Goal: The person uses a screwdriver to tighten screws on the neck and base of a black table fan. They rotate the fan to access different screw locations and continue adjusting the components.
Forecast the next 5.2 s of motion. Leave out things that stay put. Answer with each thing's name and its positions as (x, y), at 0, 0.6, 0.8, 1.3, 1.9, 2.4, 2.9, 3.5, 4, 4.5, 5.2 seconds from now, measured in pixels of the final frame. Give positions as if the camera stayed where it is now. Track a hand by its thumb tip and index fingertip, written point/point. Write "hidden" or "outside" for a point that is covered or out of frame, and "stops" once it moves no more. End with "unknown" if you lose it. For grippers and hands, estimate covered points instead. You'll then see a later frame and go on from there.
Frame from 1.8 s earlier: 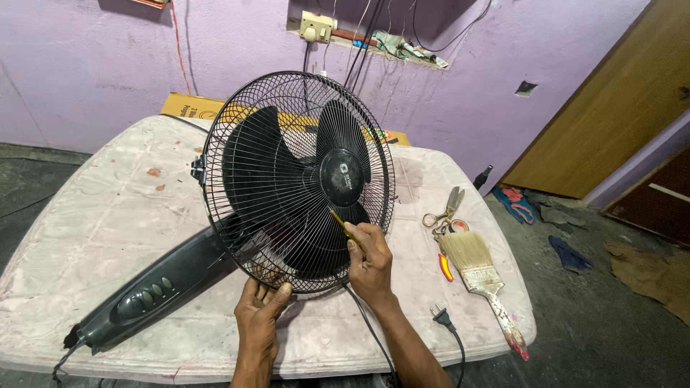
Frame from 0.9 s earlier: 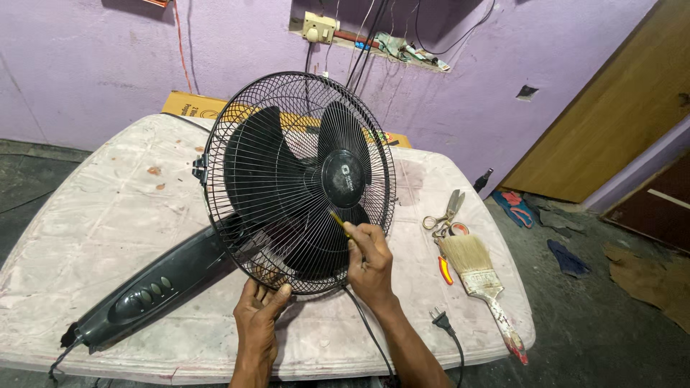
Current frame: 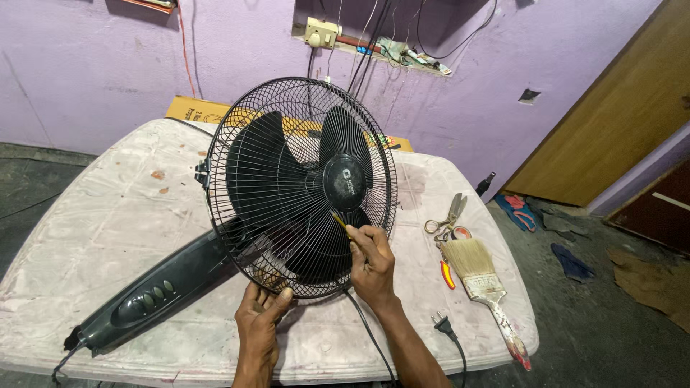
yellow-handled screwdriver: (345, 226) (341, 233) (341, 231) (341, 231) (335, 240) (330, 243) (342, 230) (346, 224) (336, 227) (340, 224) (343, 222)
right hand: (354, 243)/(349, 225) (351, 248)/(343, 231) (353, 247)/(345, 230) (354, 247)/(346, 230) (346, 255)/(340, 239) (343, 256)/(333, 240) (340, 232)/(346, 226) (342, 226)/(344, 216) (335, 232)/(336, 221) (338, 228)/(339, 219) (338, 226)/(341, 216)

